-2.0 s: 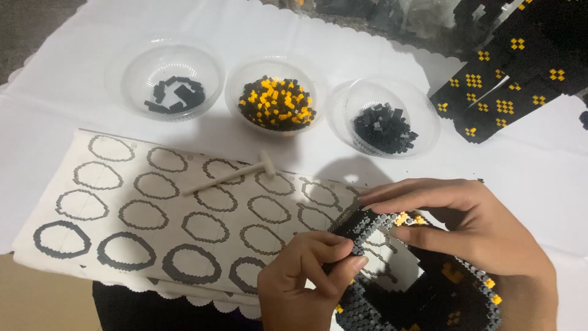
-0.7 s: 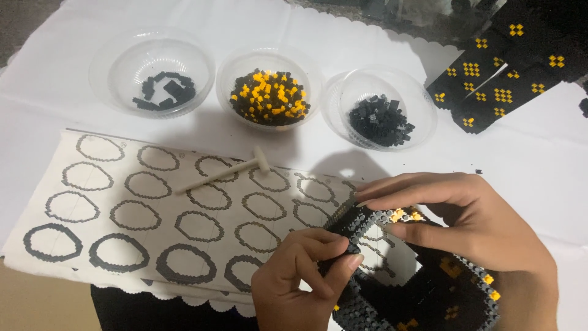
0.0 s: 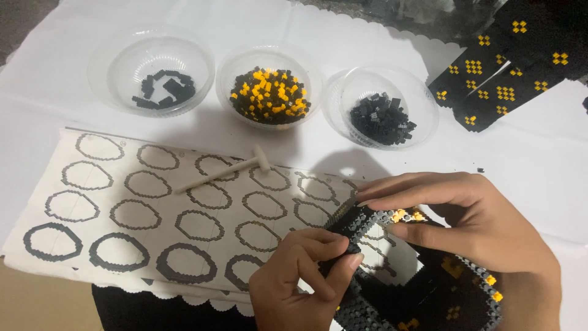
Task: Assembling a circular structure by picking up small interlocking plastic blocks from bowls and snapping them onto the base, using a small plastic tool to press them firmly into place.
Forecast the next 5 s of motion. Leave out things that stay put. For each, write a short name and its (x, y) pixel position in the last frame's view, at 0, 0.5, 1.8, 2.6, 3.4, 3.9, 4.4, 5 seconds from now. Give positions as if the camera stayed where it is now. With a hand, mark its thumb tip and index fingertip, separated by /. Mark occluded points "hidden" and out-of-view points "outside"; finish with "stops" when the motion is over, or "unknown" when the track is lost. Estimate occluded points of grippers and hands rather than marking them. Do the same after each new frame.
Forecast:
left hand: (352, 253)/(331, 289) (354, 251)/(331, 292) (354, 250)/(333, 293) (353, 251)/(328, 290) (365, 250)/(349, 242) (354, 250)/(353, 245) (357, 252)/(343, 247) (358, 253)/(341, 285)

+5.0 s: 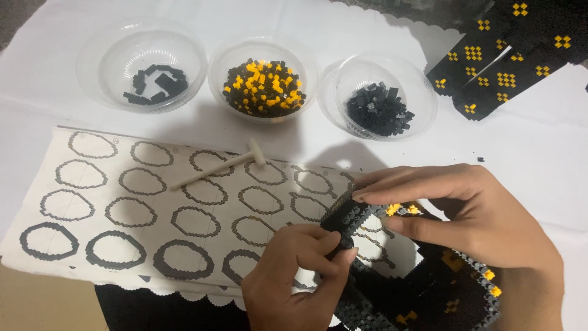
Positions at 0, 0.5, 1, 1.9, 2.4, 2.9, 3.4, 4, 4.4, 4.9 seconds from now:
black and yellow block ring: (413, 272) (414, 273) (415, 274) (415, 270) (411, 248) (406, 237) stops
small white plastic mallet: (220, 167) (220, 167) (220, 167) (220, 167) (220, 167) (228, 164) (334, 191) (337, 181) (355, 182) (370, 165)
left hand: (351, 246)/(333, 278) (352, 245)/(333, 275) (347, 245)/(335, 269) (339, 246)/(335, 245) (350, 228)/(341, 203) (224, 173)/(223, 158) (304, 198)/(305, 200) (297, 201)/(322, 179) (287, 200)/(346, 170) (329, 169)/(348, 161)
right hand: (384, 229)/(359, 204) (385, 230)/(361, 202) (385, 230)/(362, 203) (383, 226)/(359, 203) (391, 201)/(367, 170) (389, 183)/(366, 161) (388, 181)/(364, 163) (388, 180)/(366, 160) (390, 181)/(366, 167) (389, 180)/(369, 173)

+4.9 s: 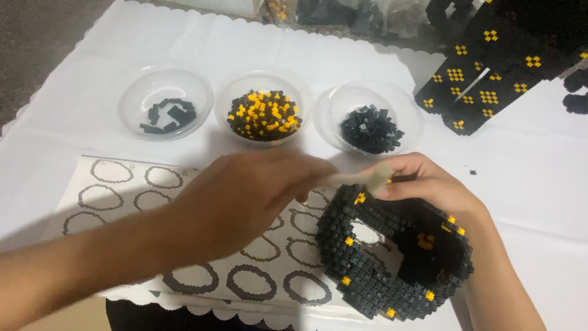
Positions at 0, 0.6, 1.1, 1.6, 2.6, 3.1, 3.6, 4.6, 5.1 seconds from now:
small white plastic mallet: (340, 179) (316, 189) (320, 196) (327, 182) (325, 180) (314, 139) (132, 184) (119, 213) (119, 213)
left hand: (312, 185)/(330, 178) (304, 175)/(298, 198) (306, 187)/(318, 205) (310, 178)/(323, 191) (311, 171)/(317, 186) (289, 135)/(311, 142) (128, 188)/(141, 170) (358, 311)/(329, 208) (346, 289)/(323, 211)
right hand: (376, 195)/(358, 189) (377, 196)/(353, 181) (376, 195)/(353, 179) (377, 194)/(358, 186) (377, 194)/(353, 171) (376, 194)/(352, 173) (376, 197)/(351, 175) (373, 199)/(354, 191) (376, 198)/(357, 189)

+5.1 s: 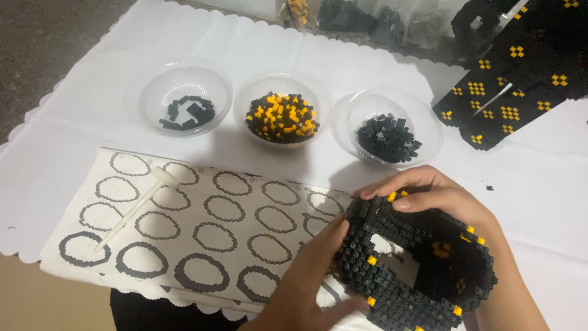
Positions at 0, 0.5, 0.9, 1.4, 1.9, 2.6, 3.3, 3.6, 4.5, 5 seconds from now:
black and yellow block ring: (415, 263) (418, 265) (421, 261) (419, 261) (415, 262) (418, 264) (427, 284) stops
tiny black block: hidden hidden hidden hidden hidden (311, 117) (361, 257) hidden hidden (363, 252)
left hand: (366, 300)/(345, 219) (392, 124)/(387, 130) (325, 69)/(320, 78) (193, 64)/(190, 77) (276, 106)/(297, 108) (312, 103)/(311, 113) (361, 261)/(360, 246) (376, 268)/(373, 263) (367, 268)/(366, 263) (365, 267)/(366, 258)
right hand: (396, 209)/(377, 198) (398, 210)/(368, 196) (399, 207)/(376, 193) (397, 209)/(373, 193) (396, 209)/(370, 195) (401, 209)/(376, 194) (401, 228)/(382, 208) stops

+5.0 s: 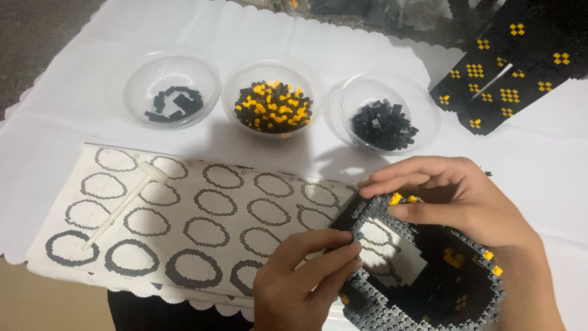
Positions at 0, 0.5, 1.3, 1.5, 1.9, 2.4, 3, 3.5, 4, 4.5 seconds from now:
black and yellow block ring: (418, 273) (416, 271) (418, 276) (417, 279) (416, 281) stops
tiny black block: (355, 242) (353, 241) (355, 248) (353, 248) (352, 251) stops
left hand: (357, 257)/(357, 247) (353, 252)/(353, 245) (353, 247)/(349, 253) (352, 250)/(347, 257) (350, 253)/(346, 261) (350, 253)/(347, 265) (351, 255)/(347, 264) (350, 258)/(347, 267) (345, 258)/(343, 267) (346, 258)/(342, 259)
right hand: (391, 213)/(369, 180) (390, 213)/(368, 179) (393, 221)/(372, 187) (390, 224)/(369, 189) (390, 224)/(368, 190) (390, 227)/(368, 192) (392, 228)/(369, 193) (390, 231)/(371, 198) stops

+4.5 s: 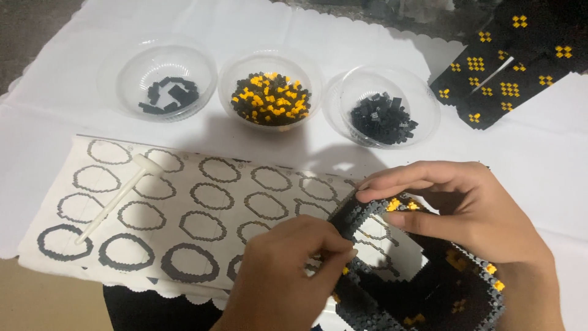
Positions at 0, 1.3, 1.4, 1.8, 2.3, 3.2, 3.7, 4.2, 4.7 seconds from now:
black and yellow block ring: (418, 278) (414, 258) (415, 255) (413, 256) (410, 244) stops
small white plastic mallet: (117, 198) (117, 198) (117, 198) (117, 198) (126, 195) (317, 218) (368, 233) (361, 231) (354, 226)
left hand: (346, 251)/(342, 252) (359, 230)/(347, 214) (358, 226)/(353, 214) (264, 221)/(289, 204) (153, 190)/(143, 172) (336, 216)/(344, 195) (356, 223)/(385, 211) (349, 225)/(383, 212) (355, 219)/(376, 203)
right hand: (389, 225)/(370, 194) (394, 202)/(377, 175) (395, 199)/(376, 172) (393, 204)/(376, 172) (393, 186)/(371, 160) stops

